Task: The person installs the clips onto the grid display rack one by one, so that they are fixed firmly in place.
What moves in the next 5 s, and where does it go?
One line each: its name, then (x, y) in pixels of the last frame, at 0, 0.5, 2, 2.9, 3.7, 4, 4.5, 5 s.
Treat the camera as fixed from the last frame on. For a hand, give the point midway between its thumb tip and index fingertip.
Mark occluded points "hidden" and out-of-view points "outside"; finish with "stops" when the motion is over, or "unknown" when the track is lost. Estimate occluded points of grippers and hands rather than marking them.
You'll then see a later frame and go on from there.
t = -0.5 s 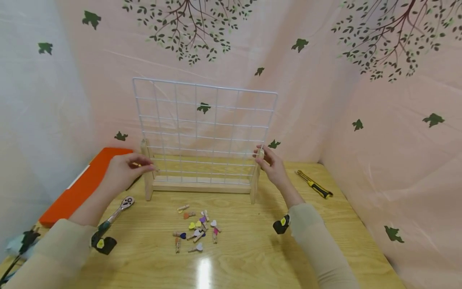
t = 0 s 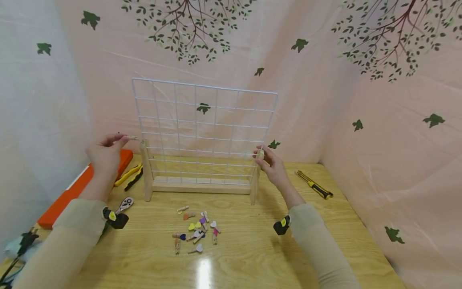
yellow heart clip: (183, 209) (183, 209) (184, 208) (145, 139) (137, 125) stops
left hand: (127, 134) (134, 133) (185, 213) (142, 137) (132, 121) (133, 126) (176, 196) (187, 235)

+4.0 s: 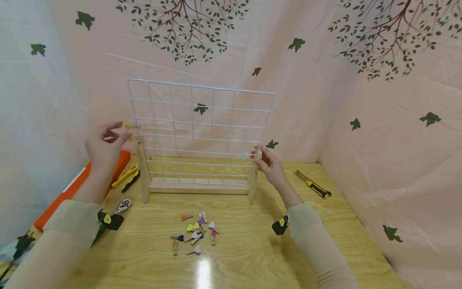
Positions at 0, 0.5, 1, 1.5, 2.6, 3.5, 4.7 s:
dark blue heart clip: (178, 238) (178, 238) (182, 237) (184, 221) (122, 109) (127, 110) (127, 110)
left hand: (129, 127) (174, 197) (185, 237) (187, 222) (117, 107) (120, 106) (181, 247)

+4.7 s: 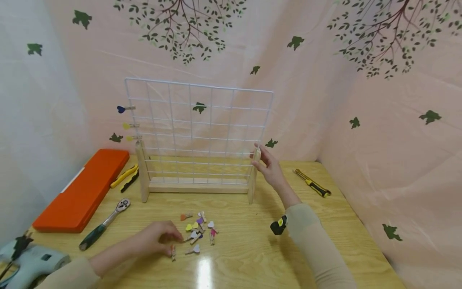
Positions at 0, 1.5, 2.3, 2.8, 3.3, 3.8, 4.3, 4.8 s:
orange heart clip: (173, 252) (125, 103) (124, 90) (120, 90) stops
orange heart clip: (185, 217) (185, 217) (185, 217) (185, 217) (185, 217) (187, 218) (182, 193) (164, 144)
left hand: (179, 246) (118, 98) (118, 86) (136, 111) (185, 200) (185, 217) (181, 195) (162, 142)

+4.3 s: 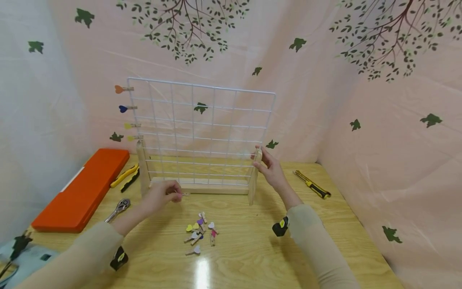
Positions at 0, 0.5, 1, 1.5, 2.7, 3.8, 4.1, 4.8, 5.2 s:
orange heart clip: (183, 193) (167, 144) (140, 76) stops
yellow heart clip: (190, 228) (190, 228) (190, 228) (190, 228) (190, 228) (190, 209) (184, 169) (163, 76) (165, 80)
left hand: (182, 195) (165, 142) (136, 66) (141, 67) (197, 202) (191, 207) (188, 167) (164, 66) (167, 71)

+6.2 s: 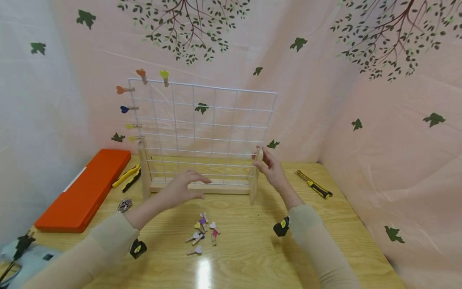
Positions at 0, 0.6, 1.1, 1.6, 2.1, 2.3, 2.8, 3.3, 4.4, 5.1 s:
white heart clip: (204, 217) (204, 216) (204, 208) (201, 186) (188, 97) (184, 80) stops
left hand: (210, 189) (207, 214) (204, 209) (205, 186) (192, 90) (189, 72) (192, 77) (177, 79) (144, 152) (145, 149)

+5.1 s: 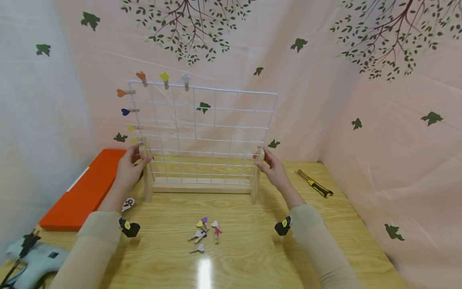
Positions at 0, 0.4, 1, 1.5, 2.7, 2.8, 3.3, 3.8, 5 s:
white heart clip: (216, 226) (216, 226) (216, 226) (216, 226) (220, 205) (220, 193) (215, 119) (212, 83) (210, 84)
right hand: (258, 154) (258, 154) (253, 186) (221, 218) (217, 201) (217, 189) (216, 115) (212, 75) (212, 163)

